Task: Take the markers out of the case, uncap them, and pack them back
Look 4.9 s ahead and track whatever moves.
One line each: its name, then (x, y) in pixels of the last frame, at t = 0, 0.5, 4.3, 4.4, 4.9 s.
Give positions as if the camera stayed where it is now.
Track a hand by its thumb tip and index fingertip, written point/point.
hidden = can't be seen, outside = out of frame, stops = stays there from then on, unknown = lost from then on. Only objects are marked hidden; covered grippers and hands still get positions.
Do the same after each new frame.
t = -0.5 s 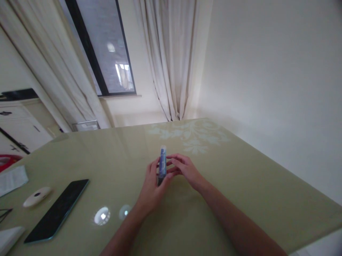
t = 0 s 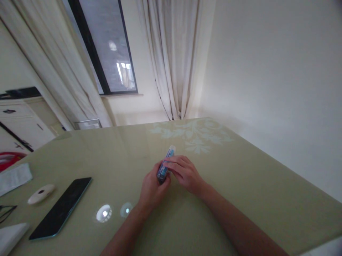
clear plastic marker case: (166, 165) (166, 165) (175, 171) (175, 171) (179, 169)
left hand: (168, 175)/(166, 163) (168, 174)/(168, 163) (76, 193)/(64, 203) unknown
right hand: (170, 170)/(161, 165) (171, 171)/(161, 167) (177, 159)/(178, 152) (177, 159)/(178, 152) (185, 152)/(184, 154)

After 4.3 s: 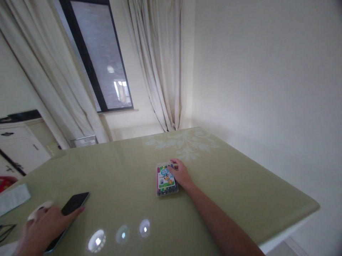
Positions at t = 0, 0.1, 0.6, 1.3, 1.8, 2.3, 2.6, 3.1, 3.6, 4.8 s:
clear plastic marker case: (167, 178) (167, 178) (169, 175) (160, 171) (179, 172) (183, 168) (193, 164) (205, 159) stops
right hand: (169, 167)/(170, 161) (169, 167)/(170, 160) (176, 160)/(176, 162) (170, 164)/(170, 156) (179, 162)/(181, 156) (177, 163)/(180, 159) (186, 164)/(184, 157) (189, 159)/(186, 152) (153, 194)/(149, 183) (203, 154)/(211, 153)

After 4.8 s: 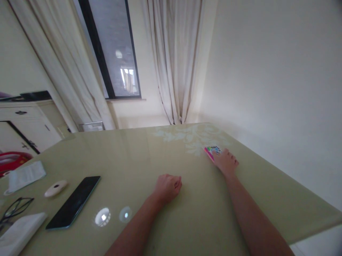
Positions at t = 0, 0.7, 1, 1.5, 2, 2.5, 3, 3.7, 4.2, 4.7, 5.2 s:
clear plastic marker case: (216, 155) (174, 169) (170, 168) (173, 164) (175, 165) (174, 164) (176, 165) (178, 169) (201, 175) stops
dark blue marker: hidden hidden hidden hidden hidden hidden hidden (161, 162) (178, 170) (183, 178) (186, 178)
black marker: hidden hidden hidden hidden hidden hidden hidden (164, 166) (182, 171) (186, 181) (189, 181)
dark green and yellow markers: hidden hidden hidden hidden hidden hidden hidden (170, 166) (195, 180) stops
green and magenta markers: hidden hidden hidden hidden hidden hidden hidden (175, 167) (201, 181) stops
orange and pink markers: hidden hidden hidden hidden hidden hidden hidden (185, 167) (207, 165) stops
red and brown markers: hidden hidden hidden hidden hidden hidden hidden (189, 168) (214, 171) stops
left hand: (180, 179)/(174, 189) (186, 184)/(174, 162) (179, 179)/(172, 162) (169, 167)/(173, 160) (171, 167)/(176, 162) (172, 165)/(174, 162) (173, 166)/(176, 163) (160, 162)/(160, 158) (191, 194)/(188, 178) (192, 196)/(185, 175) (191, 194)/(181, 167)
right hand: (215, 151)/(223, 150) (179, 160)/(178, 162) (178, 158)/(176, 160) (177, 165)/(172, 158) (176, 166)/(170, 162) (182, 159)/(176, 154) (185, 156)/(181, 155) (196, 154)/(193, 151) (184, 162)/(178, 163) (183, 164)/(178, 167) (181, 158)/(185, 166)

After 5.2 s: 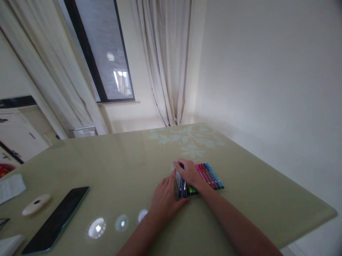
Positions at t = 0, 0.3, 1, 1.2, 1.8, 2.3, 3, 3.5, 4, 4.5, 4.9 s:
dark blue marker: (181, 182) (181, 179) (142, 169) (143, 170) (142, 175) stops
black marker: (184, 185) (184, 183) (140, 168) (139, 171) (137, 179) stops
dark green and yellow markers: (189, 189) (189, 189) (189, 189) (189, 189) (187, 182) (189, 179) (182, 171) (151, 164) (147, 175) stops
green and magenta markers: (195, 191) (195, 191) (195, 191) (195, 191) (195, 191) (195, 191) (195, 191) (195, 191) (192, 181) (193, 174) (174, 176)
left hand: (187, 199)/(176, 171) (187, 194)/(179, 171) (139, 178)/(139, 174) (150, 176)/(150, 169) (184, 197)/(184, 179) (183, 198)/(181, 174) (185, 195)/(180, 171) (144, 177)/(148, 165) (179, 193)/(177, 176) (181, 196)/(180, 181) (171, 179)/(171, 167)
right hand: (176, 161)/(180, 169) (181, 154)/(184, 165) (180, 161)/(181, 168) (179, 162)/(180, 168) (176, 164)/(179, 167) (178, 159)/(185, 167) (183, 152)/(185, 163) (188, 150)/(185, 160) (180, 160)/(183, 167) (189, 149)/(193, 159) (171, 161)/(173, 169)

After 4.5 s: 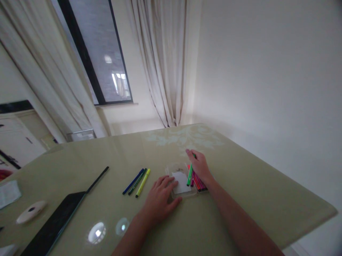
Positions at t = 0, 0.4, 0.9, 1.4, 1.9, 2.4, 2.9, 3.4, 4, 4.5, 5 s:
dark blue marker: (133, 181) (133, 181) (133, 181) (133, 181) (133, 181) (133, 181) (133, 181) (142, 172) (135, 170) (128, 180) (128, 180)
black marker: (97, 180) (97, 180) (97, 180) (105, 172) (129, 172) (139, 170) (141, 173) (141, 169) (134, 169) (127, 177) (127, 177)
dark green and yellow markers: (141, 182) (141, 182) (141, 182) (141, 182) (141, 182) (141, 182) (141, 182) (146, 174) (138, 173) (131, 181) (131, 181)
green and magenta markers: (191, 176) (172, 179) (149, 175) (145, 181) (145, 181) (145, 181) (145, 181) (149, 174) (142, 172) (136, 181) (136, 181)
orange and pink markers: (197, 183) (197, 183) (197, 183) (197, 183) (197, 183) (197, 183) (197, 183) (197, 183) (197, 183) (194, 180) (197, 176)
left hand: (180, 198)/(178, 182) (169, 182)/(169, 169) (143, 173)/(139, 170) (117, 173)/(108, 177) (128, 173)/(126, 179) (133, 174)/(133, 177) (131, 176)/(131, 177) (149, 173)/(140, 169) (141, 176)/(134, 168) (181, 199)/(182, 184) (178, 195)/(179, 181)
right hand: (187, 150)/(192, 161) (168, 163)/(170, 171) (183, 154)/(182, 156) (192, 149)/(190, 151) (193, 148)/(191, 151) (193, 149)/(191, 152) (191, 150)/(190, 153) (192, 151)/(191, 155) (185, 158)/(188, 166) (183, 158)/(187, 166) (193, 147)/(199, 158)

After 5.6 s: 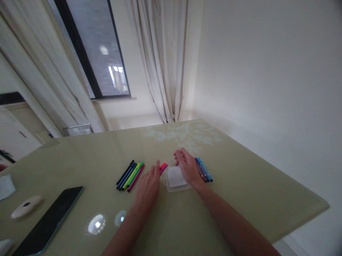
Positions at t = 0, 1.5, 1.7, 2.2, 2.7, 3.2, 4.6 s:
orange and pink markers: (162, 169) (140, 179) stops
red and brown markers: (201, 171) (199, 170) (197, 171) (186, 176) (180, 177) (179, 181) (161, 168)
left hand: (156, 175)/(160, 164) (174, 188)/(174, 177) (173, 188)/(174, 177) (174, 189)/(174, 177) (180, 196)/(174, 178) (180, 197)/(175, 177) (151, 178)/(158, 166)
right hand: (177, 152)/(175, 159) (188, 146)/(194, 154) (189, 145)/(195, 153) (185, 147)/(188, 157) (181, 149)/(184, 159) (175, 153)/(180, 164) (182, 149)/(184, 158)

